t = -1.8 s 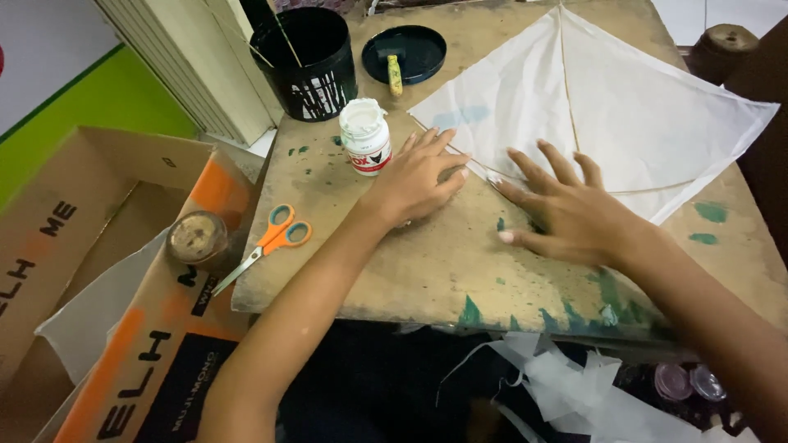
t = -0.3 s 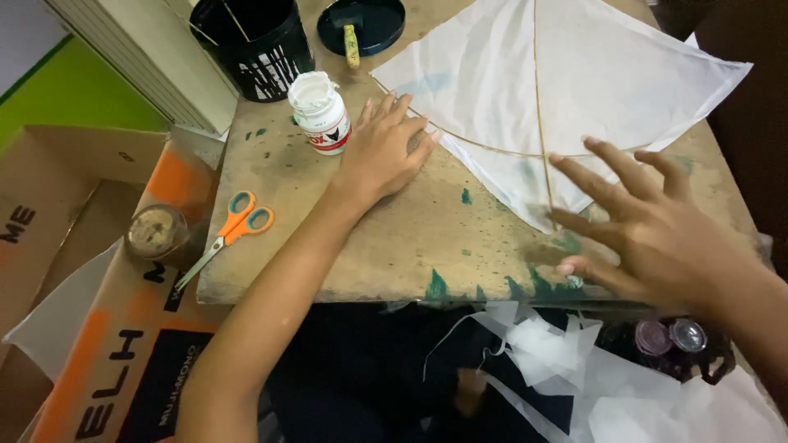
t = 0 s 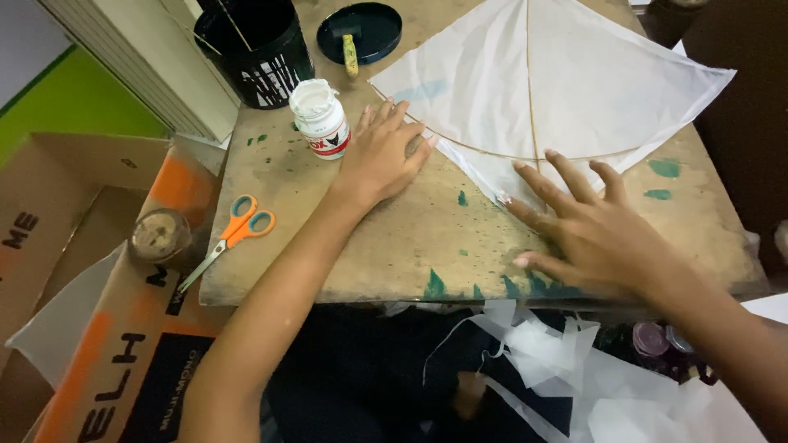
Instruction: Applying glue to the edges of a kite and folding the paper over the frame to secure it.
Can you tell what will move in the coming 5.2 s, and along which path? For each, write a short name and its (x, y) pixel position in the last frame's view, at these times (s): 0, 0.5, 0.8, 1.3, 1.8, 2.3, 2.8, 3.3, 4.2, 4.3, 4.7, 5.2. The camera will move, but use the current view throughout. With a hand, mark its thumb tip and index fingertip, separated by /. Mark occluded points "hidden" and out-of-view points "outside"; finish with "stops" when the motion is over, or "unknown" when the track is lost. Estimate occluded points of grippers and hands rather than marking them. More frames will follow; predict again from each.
white paper kite: (542, 96) (539, 95) (537, 92) (527, 97) (522, 88) (523, 84) (522, 83) (524, 88) stops
left hand: (430, 141)/(424, 131) (436, 141)/(423, 126) (434, 143)/(426, 118) (460, 176)/(468, 159) (460, 164)/(464, 161) (453, 152)/(452, 152) (456, 153)/(448, 159) (457, 151)/(455, 150) (455, 150)/(459, 144) (455, 149)/(461, 142) (476, 155)/(474, 144) (480, 159)/(472, 164)
right hand: (515, 259)/(505, 201) (533, 251)/(518, 187) (550, 225)/(535, 179) (560, 236)/(559, 182) (587, 223)/(590, 169) (581, 217)/(591, 165) (584, 210)/(601, 160) (579, 214)/(607, 160) (595, 214)/(616, 155) (597, 214)/(616, 153) (610, 196)/(634, 148) (616, 199)/(628, 158)

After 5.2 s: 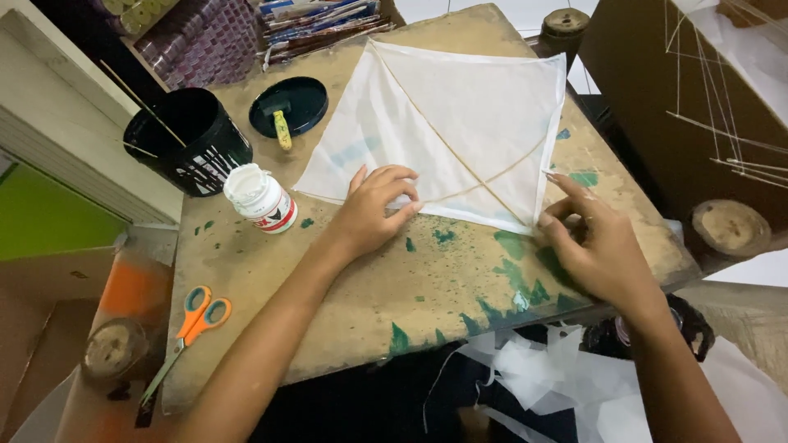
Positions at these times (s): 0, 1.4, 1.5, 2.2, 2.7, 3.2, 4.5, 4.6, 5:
left hand: (418, 205)/(413, 210) (421, 204)/(418, 204) (420, 202)/(419, 204) (413, 193)/(416, 185) (400, 184)/(403, 175) (385, 198)/(381, 183) (408, 205)/(416, 184) (435, 239)/(446, 206) (443, 257)/(452, 224)
right hand: (545, 220)/(547, 179) (489, 233)/(478, 182) (489, 232)/(475, 180) (495, 226)/(483, 178) (492, 222)/(487, 178) (493, 229)/(485, 181) (476, 211)/(470, 158) (485, 211)/(480, 159) (486, 226)/(486, 167)

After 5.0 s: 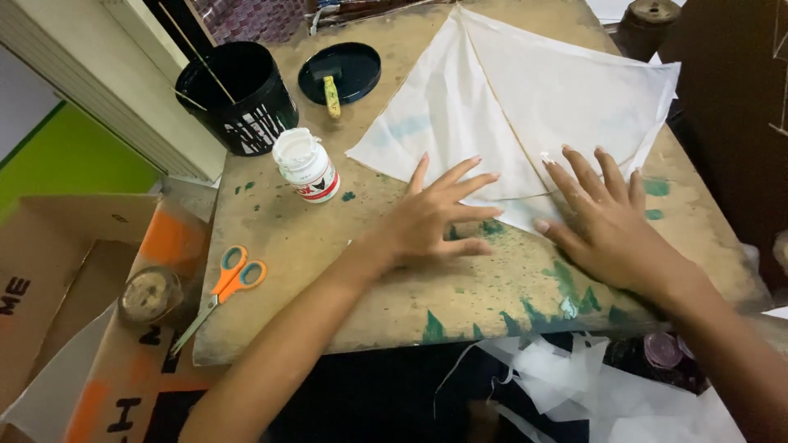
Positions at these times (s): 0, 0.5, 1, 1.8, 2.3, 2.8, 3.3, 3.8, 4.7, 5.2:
white paper kite: (515, 123) (516, 129) (530, 130) (569, 161) stops
white glue jar with red label: (307, 166) (307, 166) (307, 166) (307, 166) (307, 166) (307, 166) (332, 151) (357, 158) (360, 165) (341, 156)
left hand: (491, 252)/(501, 218) (457, 193)/(471, 167) (413, 157)/(412, 172) (407, 149)/(404, 161) (379, 111)/(385, 118) (273, 148)/(264, 126) (339, 174)/(323, 117) (357, 182)/(353, 134) (361, 187)/(360, 143) (354, 187)/(331, 123)
right hand: (538, 225)/(546, 162) (546, 216)/(548, 157) (516, 198)/(503, 137) (486, 215)/(475, 149) (469, 171)/(464, 99) (350, 186)/(331, 120) (377, 187)/(352, 143) (400, 202)/(371, 168) (389, 220)/(374, 192) (397, 200)/(373, 158)

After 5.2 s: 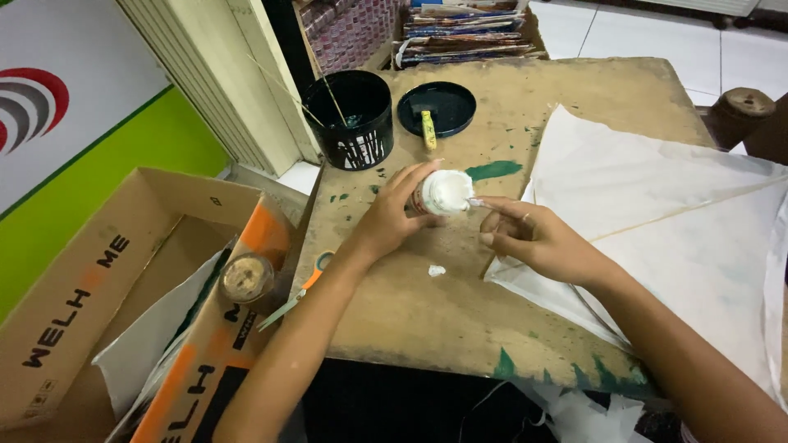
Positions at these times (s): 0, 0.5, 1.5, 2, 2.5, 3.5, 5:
white paper kite: (650, 224) (650, 232) (644, 249) (583, 225) (607, 197) stops
white glue jar with red label: (443, 193) (424, 188) (428, 199) (414, 198) (389, 183) stops
left hand: (449, 223)/(438, 162) (433, 193)/(411, 138) (449, 212)/(444, 170) (420, 197)/(433, 166) (463, 228)/(474, 219) (476, 247)/(489, 215) (445, 230)/(449, 199)
right hand: (489, 243)/(471, 200) (493, 240)/(479, 202) (499, 313)/(511, 249) (537, 328)/(495, 256) (623, 310)/(583, 239) (524, 258)/(500, 204) (484, 279)/(469, 238)

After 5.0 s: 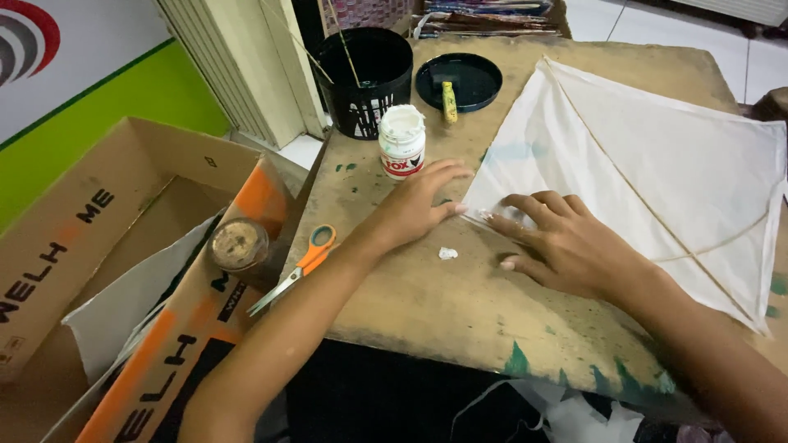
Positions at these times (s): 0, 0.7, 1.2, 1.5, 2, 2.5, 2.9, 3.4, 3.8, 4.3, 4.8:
left hand: (463, 208)/(470, 174) (457, 209)/(469, 173) (461, 207)/(470, 174) (458, 208)/(471, 174) (460, 208)/(474, 173) (460, 208)/(476, 169) (459, 211)/(475, 168) (458, 207)/(479, 175) (457, 206)/(478, 181) (450, 197)/(485, 174) (465, 215)/(483, 216)
right hand: (501, 265)/(488, 219) (500, 270)/(488, 227) (501, 275)/(479, 220) (527, 285)/(501, 231) (559, 287)/(533, 239) (597, 282)/(567, 240) (522, 281)/(495, 240) (596, 293)/(566, 261) (573, 282)/(541, 241) (564, 267)/(559, 219) (564, 262)/(548, 237)

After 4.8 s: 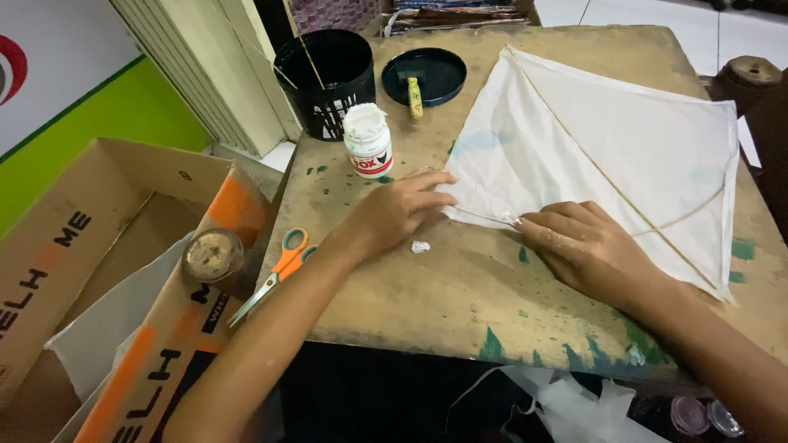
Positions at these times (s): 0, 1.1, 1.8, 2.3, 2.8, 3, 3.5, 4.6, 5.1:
left hand: (435, 207)/(452, 207) (454, 231)/(463, 225) (450, 227)/(469, 219) (472, 246)/(474, 215) (469, 233)/(475, 217) (465, 229)/(476, 213) (468, 228)/(478, 206) (499, 238)/(494, 198) (512, 231)/(509, 178)
right hand: (531, 246)/(513, 222) (563, 259)/(536, 221) (548, 248)/(533, 212) (551, 241)/(536, 200) (553, 240)/(537, 202) (553, 244)/(539, 200) (556, 231)/(561, 183) (540, 239)/(531, 201) (547, 235)/(540, 194)

